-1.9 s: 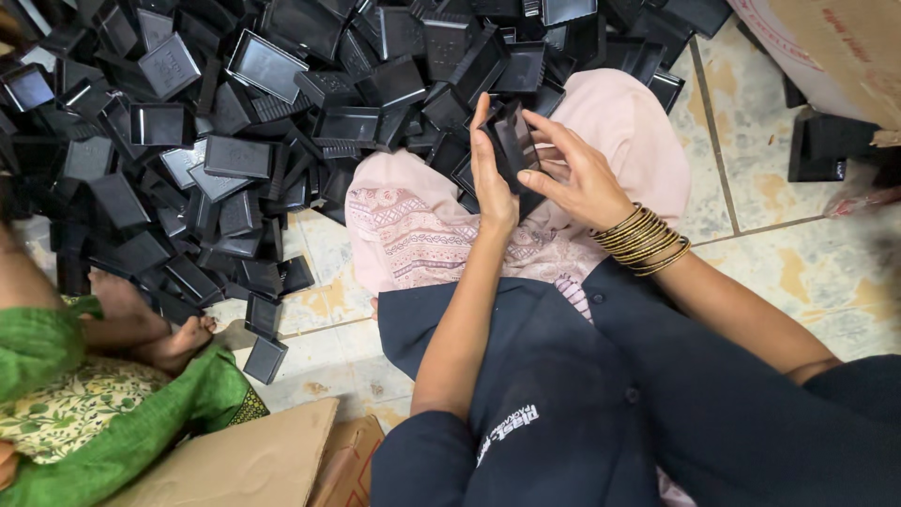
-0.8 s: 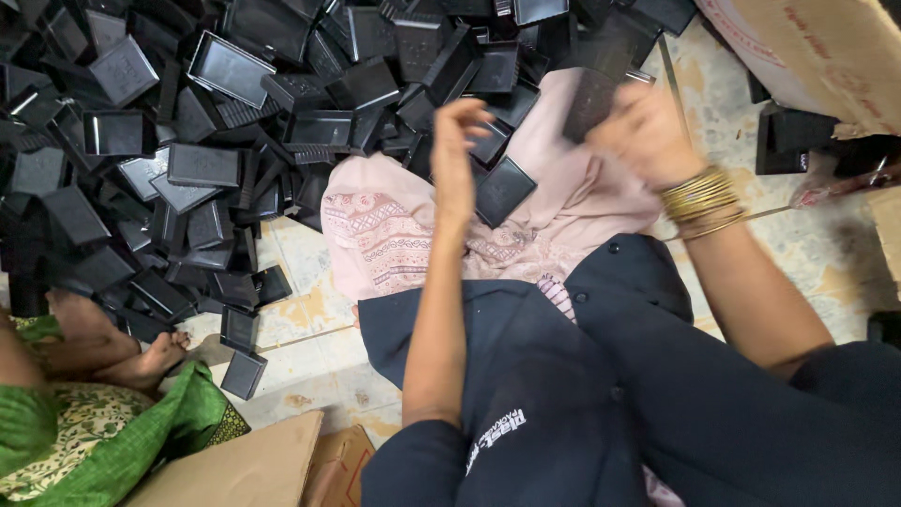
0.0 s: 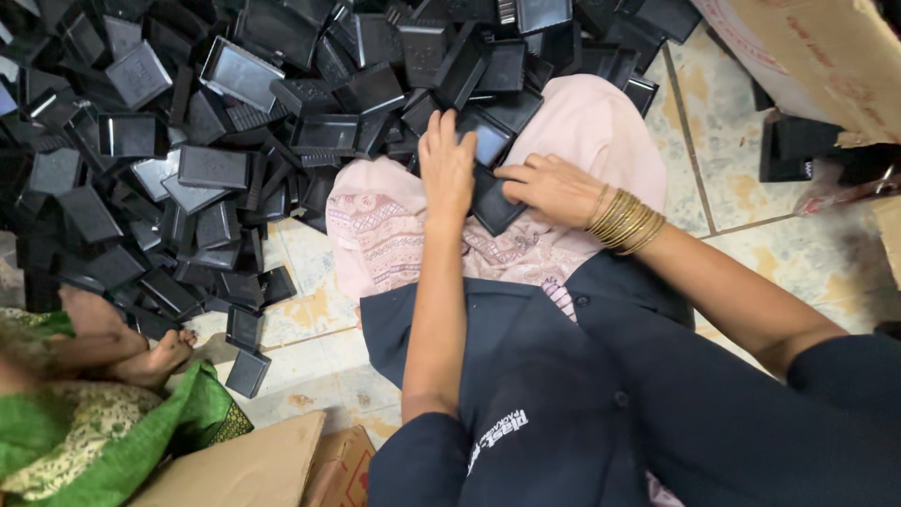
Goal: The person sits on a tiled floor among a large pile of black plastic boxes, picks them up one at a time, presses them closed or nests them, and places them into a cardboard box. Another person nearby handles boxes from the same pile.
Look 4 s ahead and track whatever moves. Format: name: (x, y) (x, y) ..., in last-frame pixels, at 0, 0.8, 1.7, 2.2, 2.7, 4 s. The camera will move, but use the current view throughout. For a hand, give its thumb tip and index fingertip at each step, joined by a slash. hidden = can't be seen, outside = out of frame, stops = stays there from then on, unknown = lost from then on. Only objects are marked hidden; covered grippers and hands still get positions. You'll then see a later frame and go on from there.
black plastic box lid: (496, 203) (441, 162) (457, 214) hidden hidden hidden
black plastic box tray: (484, 138) (426, 174) (454, 221) hidden hidden hidden
black plastic box: hidden hidden hidden hidden (431, 206) (446, 181)
left hand: (463, 154)/(467, 140) (405, 161)/(419, 128) (416, 164)/(424, 182) (403, 153)/(420, 157) (427, 179)/(396, 169) (410, 155)/(444, 137)
right hand: (530, 218)/(510, 202) (452, 198)/(453, 138) (458, 229)/(464, 206) outside unknown

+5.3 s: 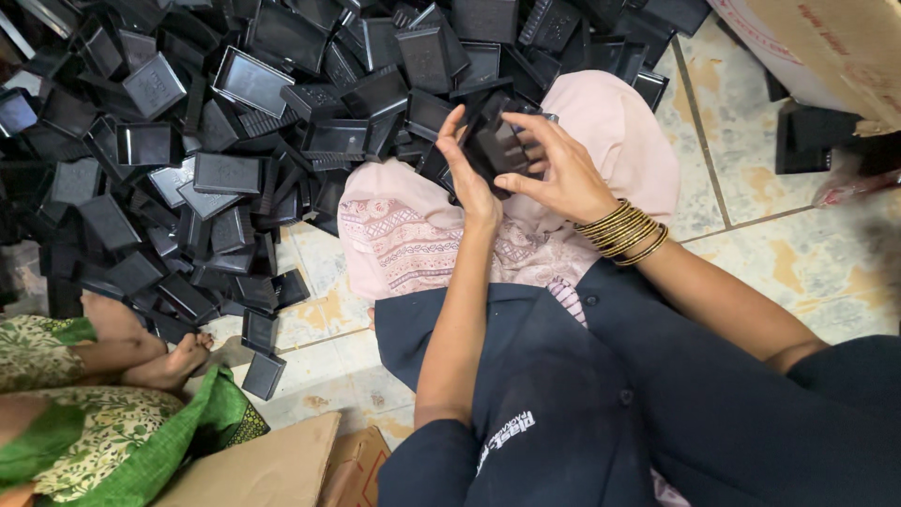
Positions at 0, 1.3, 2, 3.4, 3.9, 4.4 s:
black plastic box lid: hidden hidden (575, 119) (537, 130) (512, 145) (517, 152)
black plastic box tray: hidden (501, 140) (503, 142) (465, 145) (499, 149) (507, 159)
left hand: (439, 143)/(461, 110) (421, 135)/(448, 128) (502, 140)/(485, 119) (440, 132)/(452, 99) (470, 131)/(479, 97) (476, 130)/(475, 119)
right hand: (501, 189)/(507, 119) (544, 76)/(542, 55) (593, 137)/(590, 111) (542, 162)/(560, 96) (508, 187)/(515, 121) (521, 184)/(526, 152)

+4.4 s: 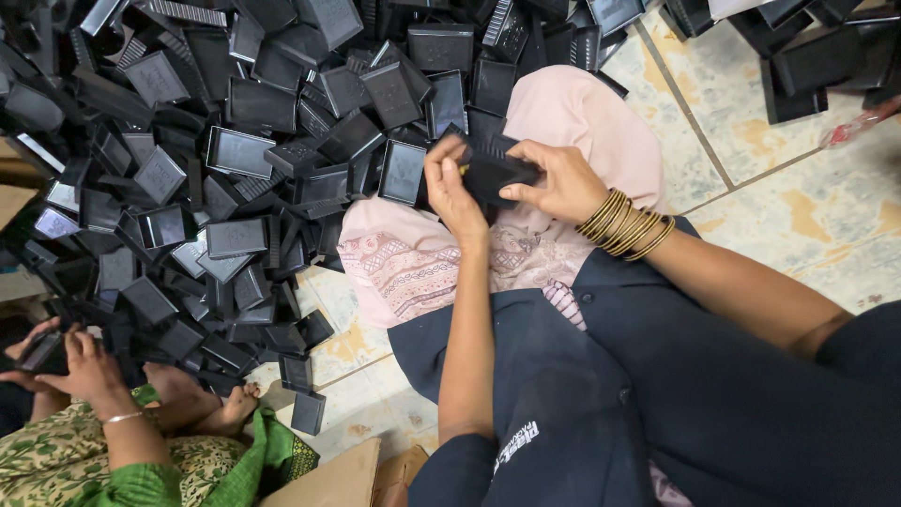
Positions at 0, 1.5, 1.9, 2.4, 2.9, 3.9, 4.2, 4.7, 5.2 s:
black plastic box tray: hidden hidden hidden hidden hidden hidden (616, 45) (582, 117) (563, 117)
black plastic box lid: hidden hidden hidden hidden hidden hidden hidden (576, 50) (598, 52)
left hand: (449, 155)/(447, 144) (452, 154)/(440, 120) (417, 93)/(403, 90) (393, 278)/(407, 273) outside/(656, 480) (644, 153)/(650, 132) (562, 93)/(565, 87) (556, 98)/(534, 82) (519, 107)/(548, 73)
right hand: (503, 196)/(502, 163) (709, 234)/(721, 191) (706, 235)/(718, 193) (703, 235)/(714, 192) (715, 240)/(732, 208) (644, 93)/(629, 73) (603, 63)/(598, 52) (630, 132)/(609, 109) (648, 66)/(652, 50)

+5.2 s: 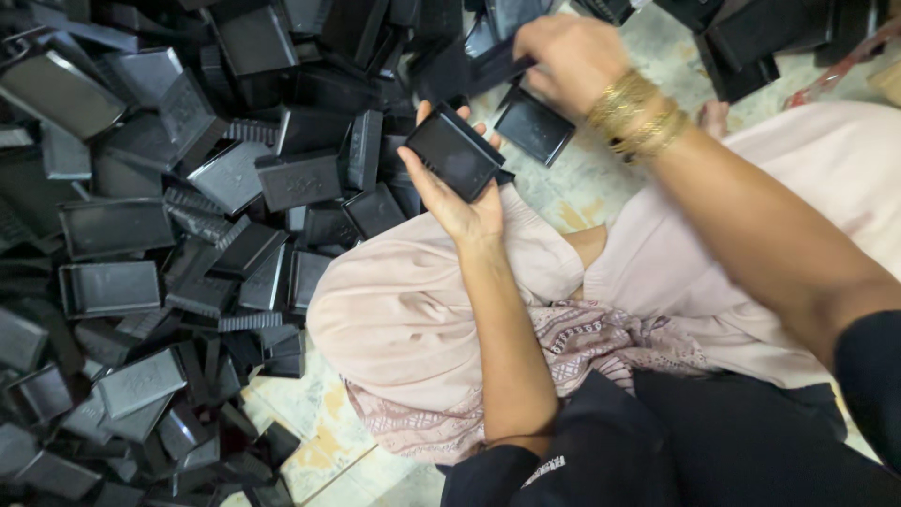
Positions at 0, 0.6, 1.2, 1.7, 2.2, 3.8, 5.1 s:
black plastic box tray: (452, 152) (470, 132) (430, 147) (409, 158) (413, 182) hidden hidden
black plastic box lid: (472, 70) (479, 118) (428, 140) (403, 150) (413, 178) hidden hidden
black plastic box: hidden hidden hidden hidden hidden (358, 33) (493, 140)
left hand: (399, 154)/(422, 107) (422, 143)/(432, 101) (395, 144)/(410, 94) (381, 178)/(375, 134) (376, 170)/(382, 154) (326, 221)/(328, 199) (427, 145)/(415, 124)
right hand: (528, 74)/(526, 58) (487, 179)/(491, 108) (449, 180)/(428, 97) (446, 199)/(417, 109) (445, 204)/(432, 166) (412, 40)/outside (514, 173)/(504, 108)

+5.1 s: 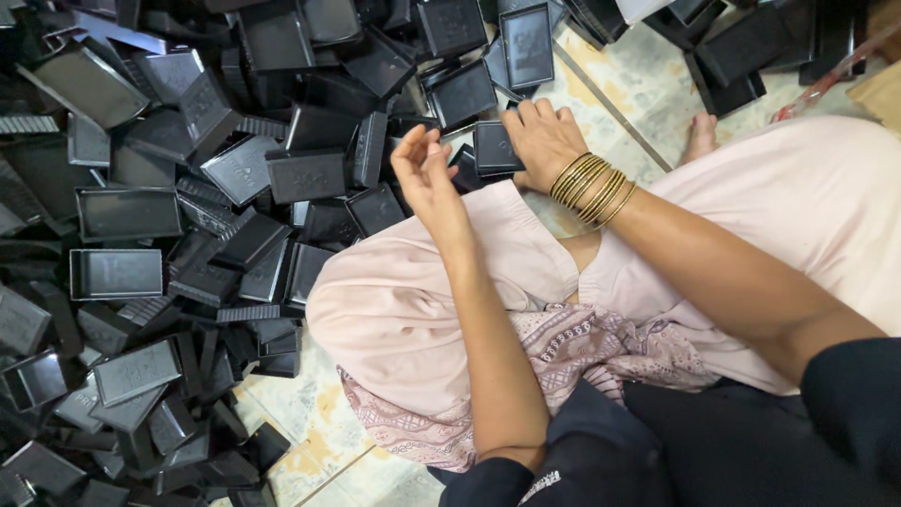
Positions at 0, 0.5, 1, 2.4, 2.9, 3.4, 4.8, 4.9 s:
black plastic box: (497, 148) (471, 139) (468, 151) (467, 195) hidden hidden hidden hidden
black ribbed plastic box: hidden hidden hidden (410, 141) (410, 141) (409, 141) (449, 120) (450, 118)
left hand: (433, 145)/(422, 127) (438, 136)/(436, 101) (439, 141)/(429, 105) (389, 167)/(435, 183) (367, 198)/(390, 166) (418, 156)/(364, 137) (424, 127)/(407, 89) (425, 133)/(413, 95)
right hand: (516, 180)/(507, 118) (480, 184)/(478, 106) (465, 177)/(470, 90) (500, 211)/(482, 179) unknown

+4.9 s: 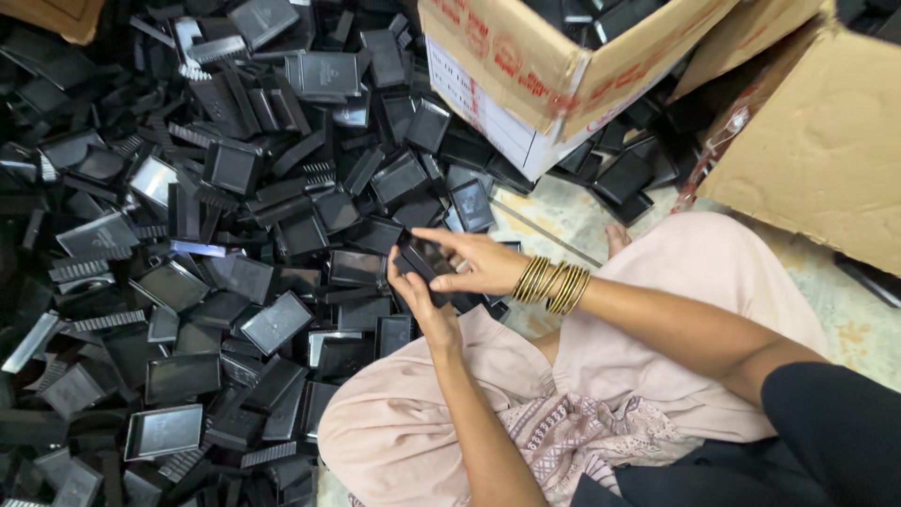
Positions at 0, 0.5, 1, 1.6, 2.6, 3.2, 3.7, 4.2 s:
black ribbed plastic box: (424, 265) (429, 268) (434, 262) (429, 266) (436, 315) hidden hidden hidden
black plastic box: hidden hidden hidden hidden (426, 284) (426, 284) (426, 284) (403, 308)
left hand: (406, 278)/(396, 254) (411, 274)/(407, 255) (415, 271)/(411, 253) (412, 272)/(408, 252) (371, 317)/(411, 321) (356, 348)/(379, 307) (384, 295)/(368, 290) (353, 324)/(360, 293)
right hand: (439, 289)/(419, 231) (439, 280)/(428, 230) (438, 283)/(424, 230) (443, 281)/(426, 231) (471, 320)/(459, 294) (473, 158)/(470, 155) (399, 254)/(403, 240) (490, 280)/(474, 253)

